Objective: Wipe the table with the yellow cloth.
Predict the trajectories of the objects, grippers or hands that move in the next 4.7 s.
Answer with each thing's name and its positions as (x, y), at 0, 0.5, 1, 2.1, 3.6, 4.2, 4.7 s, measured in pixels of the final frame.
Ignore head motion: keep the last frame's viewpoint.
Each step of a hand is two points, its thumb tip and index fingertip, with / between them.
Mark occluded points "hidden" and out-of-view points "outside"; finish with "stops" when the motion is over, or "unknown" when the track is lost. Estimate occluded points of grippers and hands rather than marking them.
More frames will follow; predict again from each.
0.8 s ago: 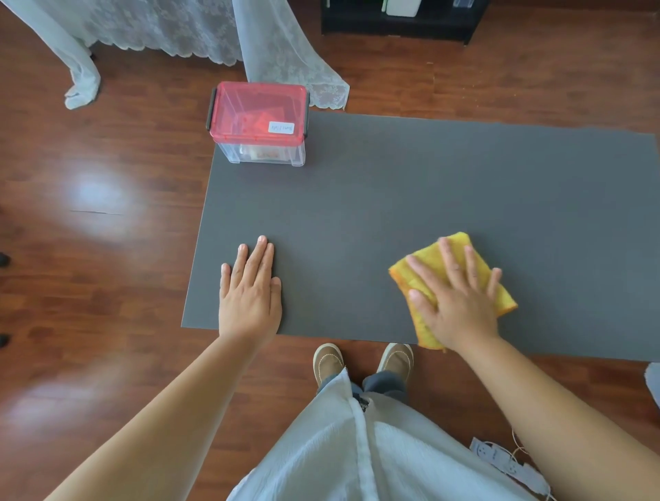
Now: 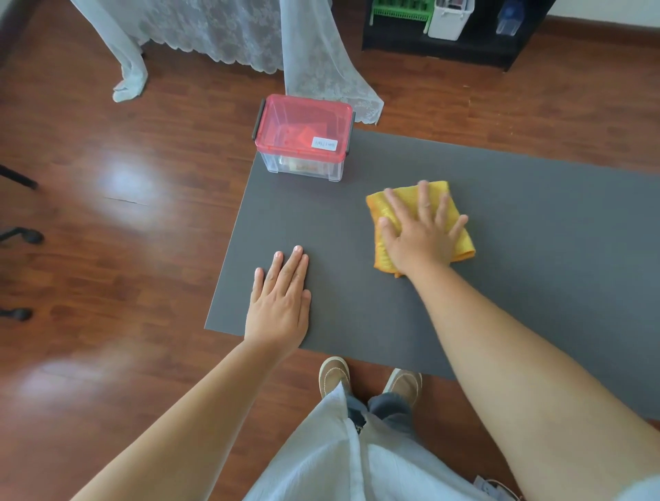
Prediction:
yellow cloth: (419, 227) (432, 256) (440, 172) (604, 268) (513, 339) (445, 334) (625, 376)
left hand: (301, 289)/(300, 256) (352, 260)/(341, 224) (372, 239)/(363, 204) (435, 237)/(428, 204) (357, 268)/(357, 236) (336, 268)/(333, 235) (412, 291)/(411, 256)
right hand: (384, 219)/(390, 194) (397, 248)/(405, 217) (407, 165)/(411, 141) (572, 243)/(589, 221) (478, 318)/(497, 288) (408, 331)/(415, 294) (584, 354)/(598, 323)

